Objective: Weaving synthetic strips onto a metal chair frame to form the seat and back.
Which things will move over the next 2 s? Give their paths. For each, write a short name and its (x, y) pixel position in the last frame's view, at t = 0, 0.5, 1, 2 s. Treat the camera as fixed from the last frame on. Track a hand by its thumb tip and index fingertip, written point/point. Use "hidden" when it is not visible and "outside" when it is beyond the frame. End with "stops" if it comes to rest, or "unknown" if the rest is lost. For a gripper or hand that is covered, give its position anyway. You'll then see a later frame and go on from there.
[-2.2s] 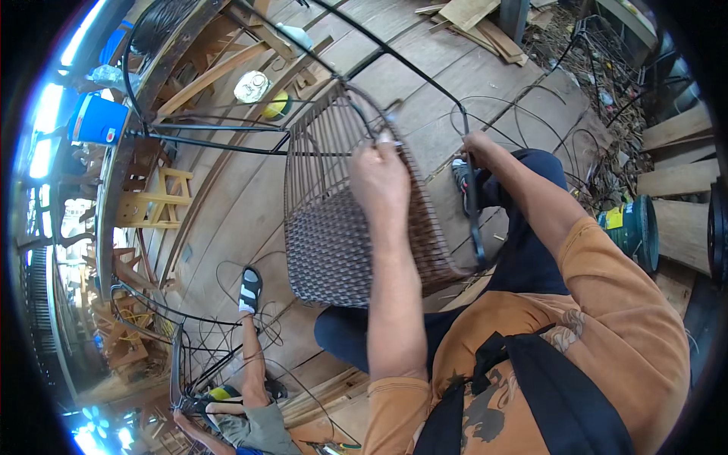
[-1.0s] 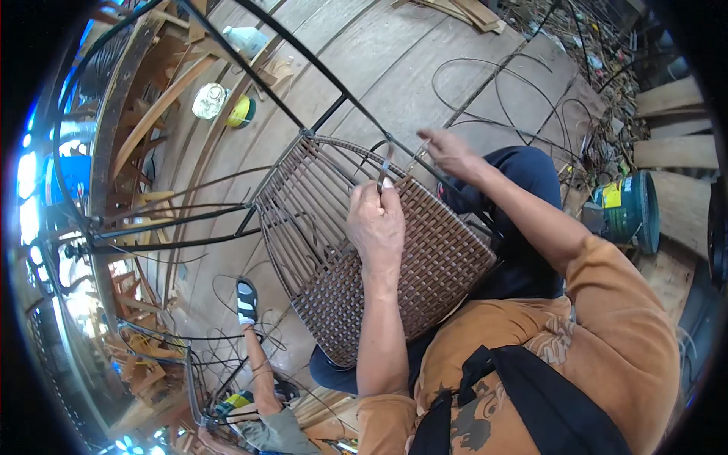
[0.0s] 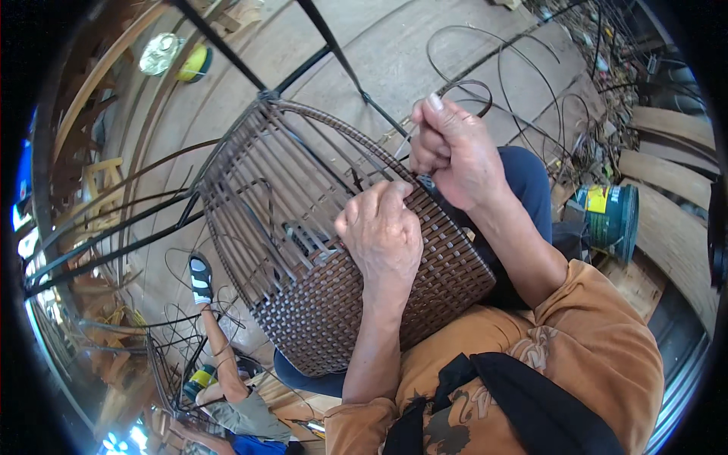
metal chair frame with partly woven brown panel: (301, 205) (283, 251) (286, 235) (286, 235)
long brown synthetic weaving strip: (455, 86) (636, 111) (583, 124) hidden
left hand: (400, 209)/(404, 188) (401, 145)/(387, 121) outside unknown

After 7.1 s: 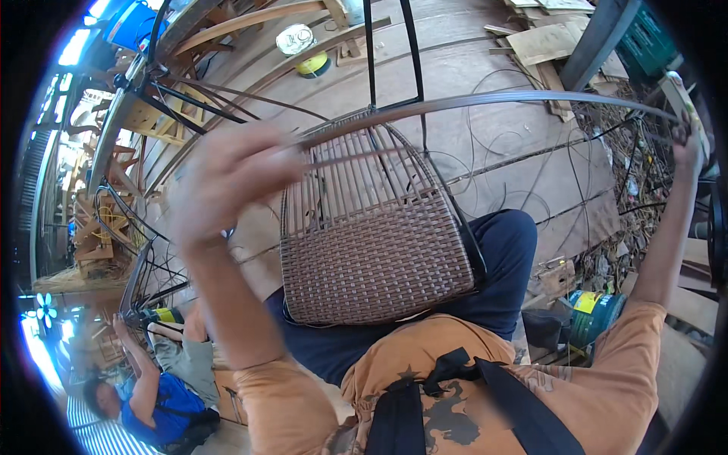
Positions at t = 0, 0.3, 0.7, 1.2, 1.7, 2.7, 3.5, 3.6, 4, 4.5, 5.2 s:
metal chair frame with partly woven brown panel: (358, 188) (358, 188) (358, 188) (358, 188) (358, 188) (361, 165) (351, 184) (348, 186) (341, 192) (346, 190) (351, 190)
long brown synthetic weaving strip: (489, 99) (416, 176) (434, 213) (406, 274) (409, 266) (427, 193) (435, 180) (433, 181) (427, 183) (437, 187) (447, 190)
left hand: (284, 158)/(290, 173) (356, 191)/(351, 198) (326, 254)/(320, 261) (376, 285)/(373, 284) (395, 265)/(402, 248) (390, 228)/(389, 211) (413, 181)/(408, 170) (414, 181)/(409, 170) (398, 178)/(392, 171) (407, 187)/(402, 171) unknown
right hand: (692, 119)/(686, 108) (612, 139)/(610, 125) (554, 188)/(559, 186) (432, 284)/(431, 272) (426, 292)/(418, 277) (425, 181)/(426, 194) (446, 186)/(456, 194) (441, 187)/(453, 192) (454, 186)/(463, 189) (463, 189)/(463, 191) (570, 211)/(532, 183)

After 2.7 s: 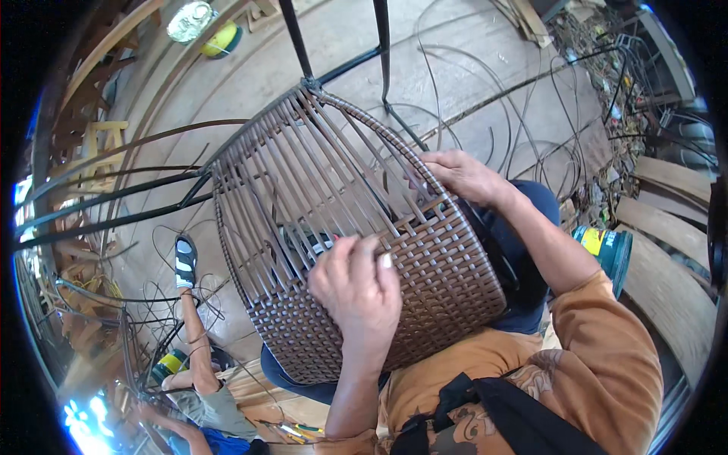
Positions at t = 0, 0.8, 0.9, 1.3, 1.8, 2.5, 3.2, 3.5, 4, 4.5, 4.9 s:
metal chair frame with partly woven brown panel: (318, 199) (309, 211) (305, 212) (300, 219) (304, 215) (314, 231) (314, 231) (314, 231) (294, 182) (288, 187) (291, 190)
long brown synthetic weaving strip: (419, 188) (434, 176) (429, 176) (423, 182) (441, 188) (465, 204) (465, 204) (465, 204) (422, 178) (403, 188) (412, 186)
left hand: (384, 260)/(377, 239) (399, 182)/(388, 165) (400, 179)/(387, 163) (376, 181)/(364, 170) (392, 192)/(379, 169) unknown
right hand: (413, 172)/(415, 185) (449, 180)/(460, 183) (441, 181)/(454, 178) (461, 178)/(469, 174) (478, 185)/(474, 181) (676, 330)/(661, 315) unknown

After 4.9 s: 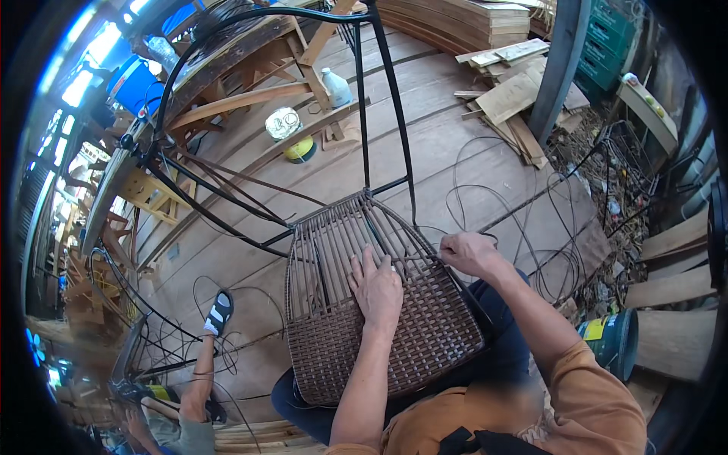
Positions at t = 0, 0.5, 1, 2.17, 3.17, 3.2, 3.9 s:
long brown synthetic weaving strip: (419, 258) (407, 259) (406, 259) (394, 257) (381, 259) stops
left hand: (391, 273)/(386, 259) (373, 274)/(366, 258) (366, 275)/(362, 266) (345, 280)/(343, 267) (325, 283)/(325, 269) (321, 283)/(321, 268) (315, 292)/(318, 275)
right hand: (443, 253)/(447, 254) (438, 251)/(448, 250) (447, 250)/(458, 249) (449, 248)/(456, 247) (443, 244)/(446, 242) (443, 244)/(447, 241) (454, 243)/(459, 243)

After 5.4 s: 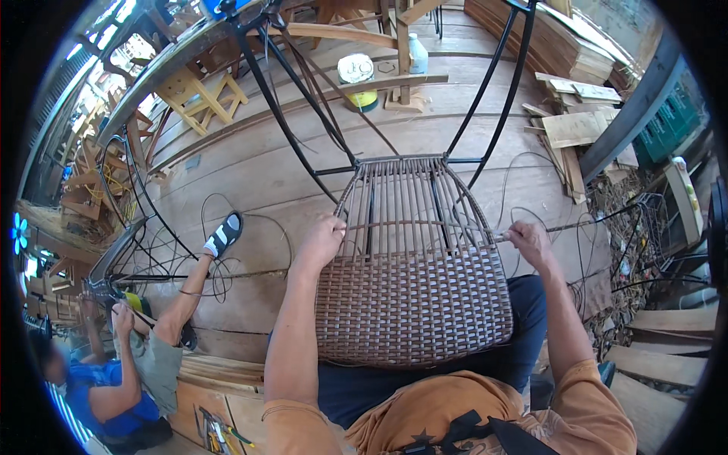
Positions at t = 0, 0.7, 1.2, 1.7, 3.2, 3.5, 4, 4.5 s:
long brown synthetic weaving strip: (421, 224) (414, 228) (414, 228) (414, 228) (399, 233) (399, 230) (384, 238) (308, 268)
left hand: (338, 232)/(339, 226) (356, 245)/(321, 237) (374, 254)/(327, 240) (329, 240)/(344, 249) (147, 253)/(146, 251) (316, 230)/(309, 225) (269, 285)/(264, 296) (281, 293)/(277, 306)
right hand: (506, 232)/(510, 236) (501, 261)/(498, 267) (503, 264)/(501, 272) (503, 266)/(503, 273) (496, 265)/(494, 276) (501, 267)/(498, 277) (498, 244)/(499, 240) (397, 190)/(403, 191)

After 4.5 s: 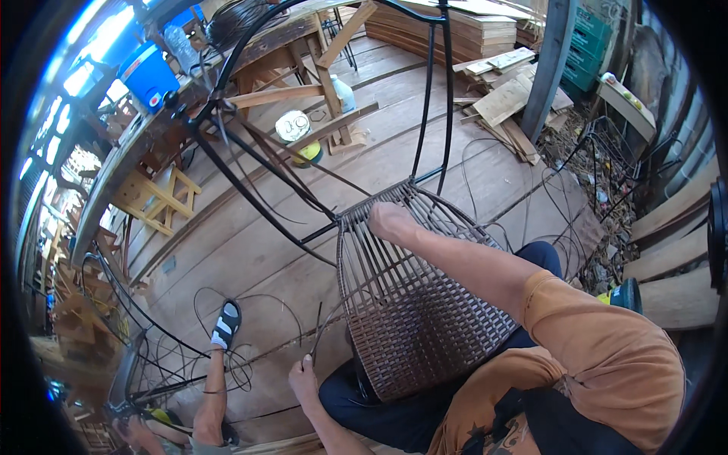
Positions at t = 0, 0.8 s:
long brown synthetic weaving strip: (324, 324) (315, 348)
left hand: (307, 358)/(307, 371) (338, 300)/(330, 292)

